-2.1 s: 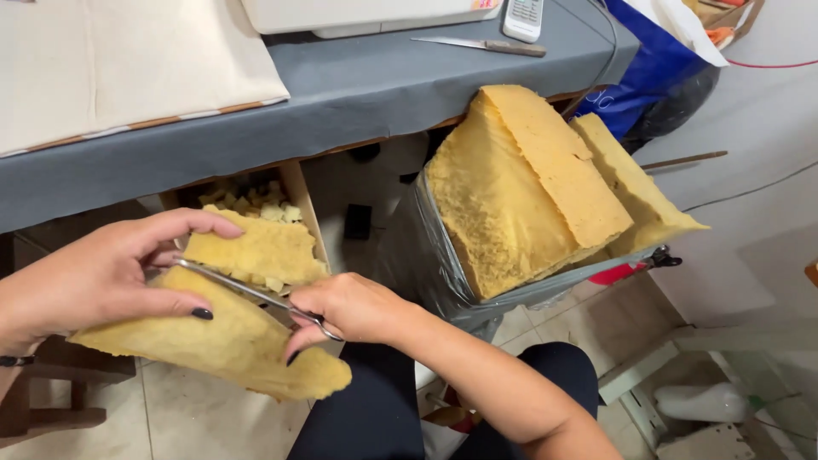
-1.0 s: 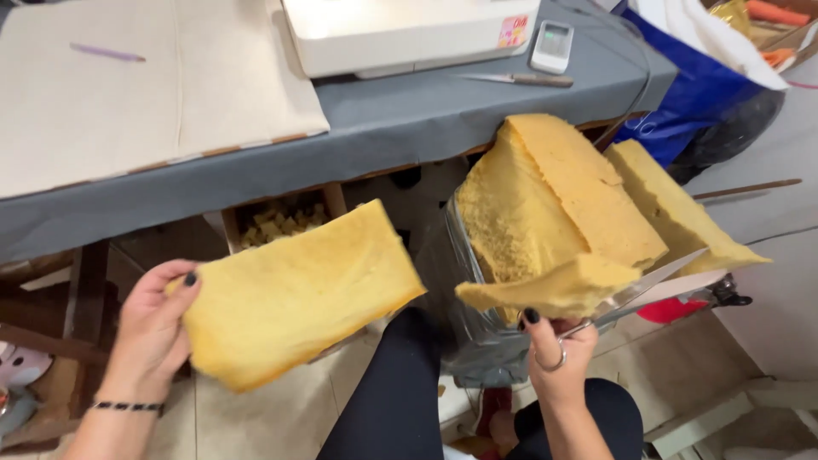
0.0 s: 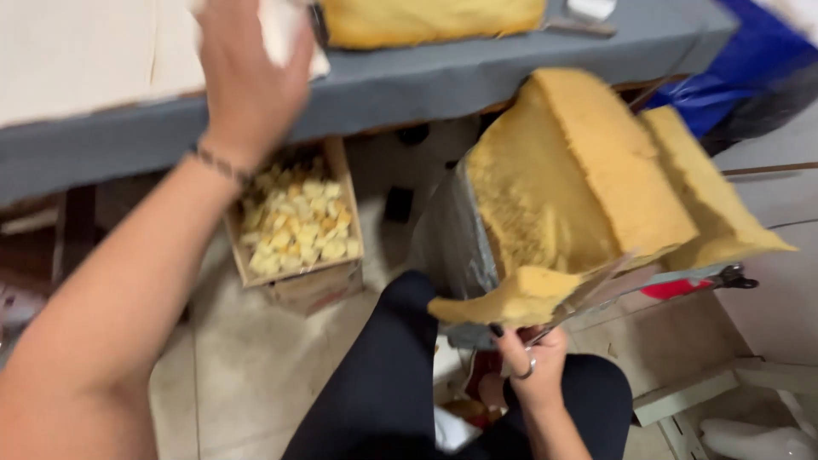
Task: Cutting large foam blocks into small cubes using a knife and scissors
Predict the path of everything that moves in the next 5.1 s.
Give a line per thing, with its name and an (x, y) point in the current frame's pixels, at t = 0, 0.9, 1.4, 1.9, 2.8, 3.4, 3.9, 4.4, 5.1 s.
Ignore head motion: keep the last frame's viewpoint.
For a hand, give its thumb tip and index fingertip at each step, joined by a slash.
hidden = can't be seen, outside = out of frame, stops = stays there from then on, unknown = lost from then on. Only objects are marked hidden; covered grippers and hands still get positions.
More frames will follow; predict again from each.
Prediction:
metal scissors: (575, 302) (541, 270) (328, 273) (301, 312) (309, 318) (312, 324) (321, 328) (314, 327) (312, 328)
foam offcut strip: (514, 299) (479, 274) (287, 272) (274, 318) (273, 327) (266, 333) (267, 332) (274, 338) (275, 339)
cardboard box of foam cubes: (297, 215) (298, 250) (277, 260) stops
right hand: (496, 323)/(497, 330) (457, 301)/(462, 294) (311, 316)/(324, 315) (290, 347)/(309, 341) (305, 354)/(325, 349) (317, 364)/(340, 342) (324, 367)/(342, 342) (322, 358)/(343, 344) (313, 362)/(332, 353)

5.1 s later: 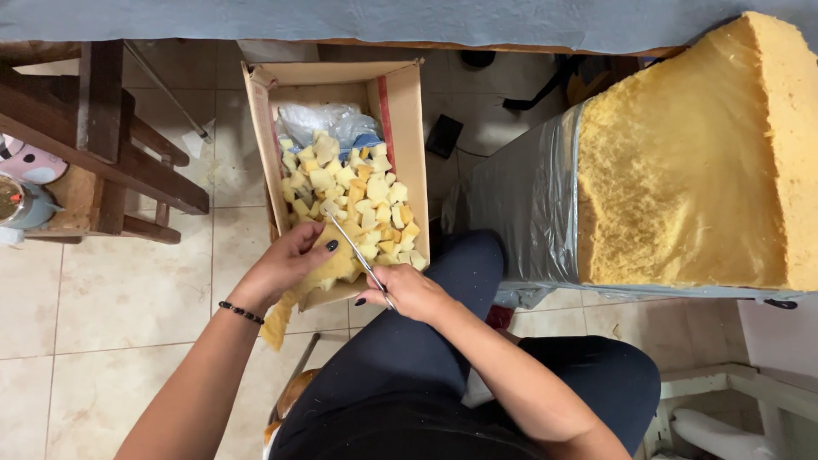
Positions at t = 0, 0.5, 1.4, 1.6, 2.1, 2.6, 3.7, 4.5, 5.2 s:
left hand: (333, 245)/(334, 231) (329, 230)/(330, 220) (320, 246)/(330, 235) (322, 243)/(328, 233) (315, 247)/(318, 239) (318, 244)/(320, 241) (321, 243)/(321, 226) stops

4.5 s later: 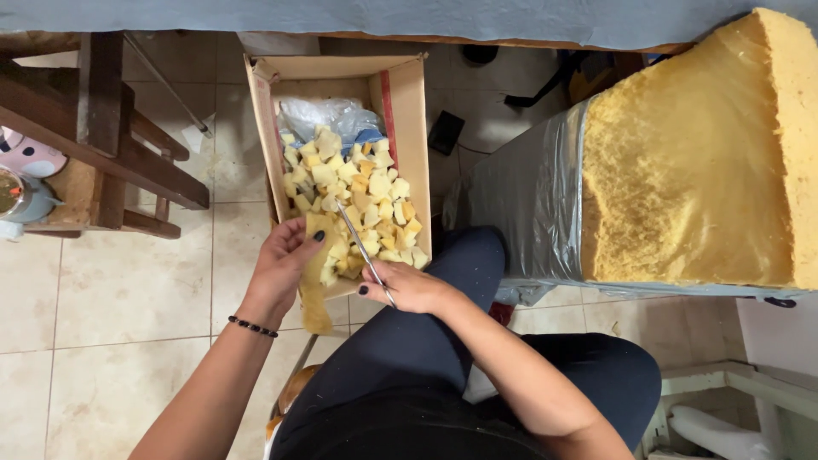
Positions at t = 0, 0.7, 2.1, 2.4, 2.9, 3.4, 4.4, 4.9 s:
foam offcut strip: (314, 266) (314, 271) (307, 256) (304, 252) (299, 274) (295, 285) (305, 260) (313, 265)
left hand: (327, 234)/(317, 221) (326, 237)/(322, 223) (315, 242)/(318, 238) (309, 236)/(316, 239) (325, 244)/(328, 238) (328, 252)/(326, 237) (312, 250)/(306, 234) (314, 249)/(315, 227)

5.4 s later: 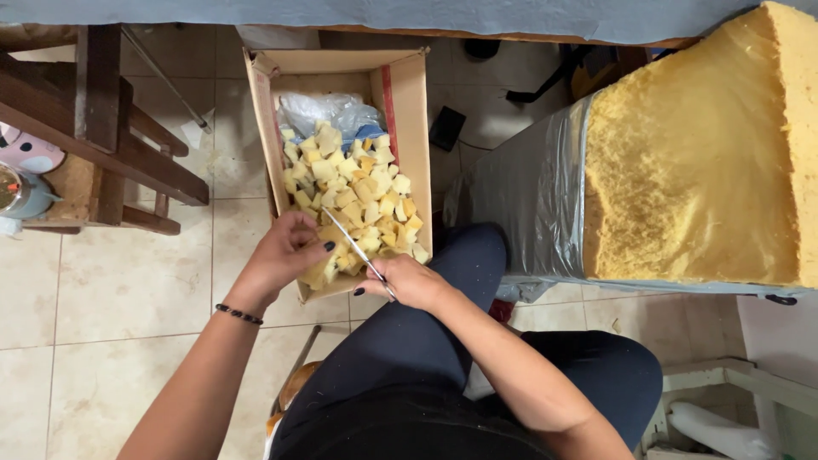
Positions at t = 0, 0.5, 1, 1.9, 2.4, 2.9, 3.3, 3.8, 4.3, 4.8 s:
metal scissors: (360, 253) (357, 258) (359, 258) (368, 259) (358, 258) (361, 266) (362, 266) (493, 246) (516, 275) (604, 336)
foam offcut strip: (320, 262) (319, 255) (318, 250) (322, 234) (317, 230) (316, 231) hidden hidden hidden hidden
cardboard box of foam cubes: (343, 169) (343, 169) (343, 169) (343, 169) (343, 169) (343, 169) (343, 169) (341, 168) (324, 163) (361, 171)
left hand: (322, 246)/(308, 226) (320, 247)/(306, 229) (320, 243)/(300, 225) (319, 232)/(295, 221) (324, 231)/(301, 227) (332, 238)/(304, 214) (317, 241)/(296, 217) (394, 263)/(403, 237) (373, 244)/(374, 202) (366, 235)/(379, 219)
right hand: (358, 288)/(376, 285) (357, 293)/(374, 289) (359, 293)/(379, 289) (363, 292)/(376, 291) (353, 292)/(372, 294) (362, 307)/(378, 296) (368, 303)/(382, 304) (485, 267)/(476, 281) (503, 317)/(505, 310) (587, 375)/(602, 371)

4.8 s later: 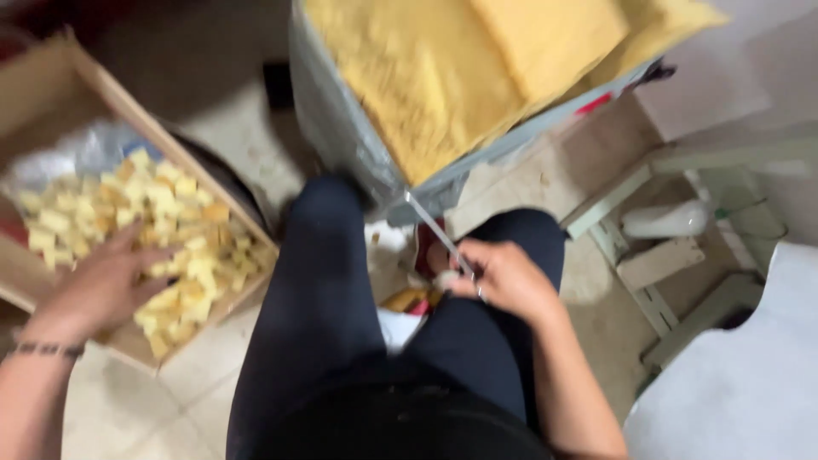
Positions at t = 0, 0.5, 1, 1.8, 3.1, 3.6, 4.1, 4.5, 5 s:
metal scissors: (445, 239) (527, 242) (382, 192) (363, 220) outside outside outside stops
kitchen knife: hidden outside outside outside outside outside outside hidden (459, 154)
flat rectangular foam sheet: hidden outside outside hidden (177, 349) stops
cardboard box of foam cubes: (115, 217) (81, 220) stops
left hand: (171, 278)/(183, 249) (367, 225)/(365, 164) outside unknown
right hand: (445, 286)/(459, 273) (500, 311)/(527, 286) (352, 283)/(370, 262) (364, 251)/(324, 214) outside outside outside outside (501, 216)/(492, 184)

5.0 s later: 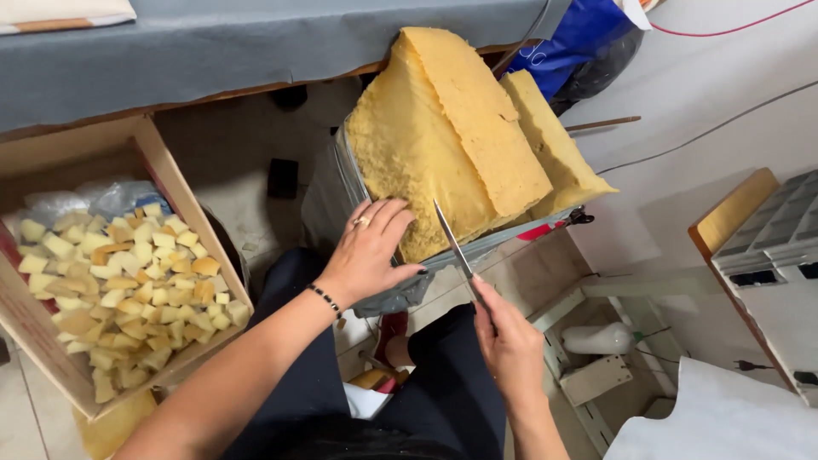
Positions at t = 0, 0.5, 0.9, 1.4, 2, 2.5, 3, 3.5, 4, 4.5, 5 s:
kitchen knife: (460, 258) (531, 232) (461, 272) (460, 279) (383, 334) (375, 342) (382, 331) (404, 309) (384, 314) (362, 319) (423, 340)
large yellow foam block: (441, 141) (441, 141) (441, 141) (441, 141) (441, 141) (441, 141) (441, 141) (441, 141) (533, 200) (485, 181) (469, 180)
gray plastic bag: (332, 204) (332, 204) (332, 204) (369, 263) (358, 272) (331, 253) (334, 281) (390, 248) (375, 240) (407, 300) (432, 302)
left hand: (423, 269)/(411, 223) (507, 240)/(506, 193) (404, 251)/(398, 238) (371, 210)/(352, 182) (333, 185)/(332, 162) (307, 160)/(321, 153) (306, 203)/(308, 195) (365, 221)/(372, 195) (493, 276)/(516, 234) (442, 261)/(439, 218) (435, 271)/(430, 232)
right hand: (481, 306)/(478, 282) (544, 285)/(547, 254) (480, 318)/(476, 296) (462, 276)/(456, 271) (401, 315)/(389, 303) (397, 320)/(376, 300) (411, 329)/(390, 311) (421, 314)/(408, 304) (382, 319)/(375, 313) (368, 322)/(365, 320) (444, 357)/(439, 345)

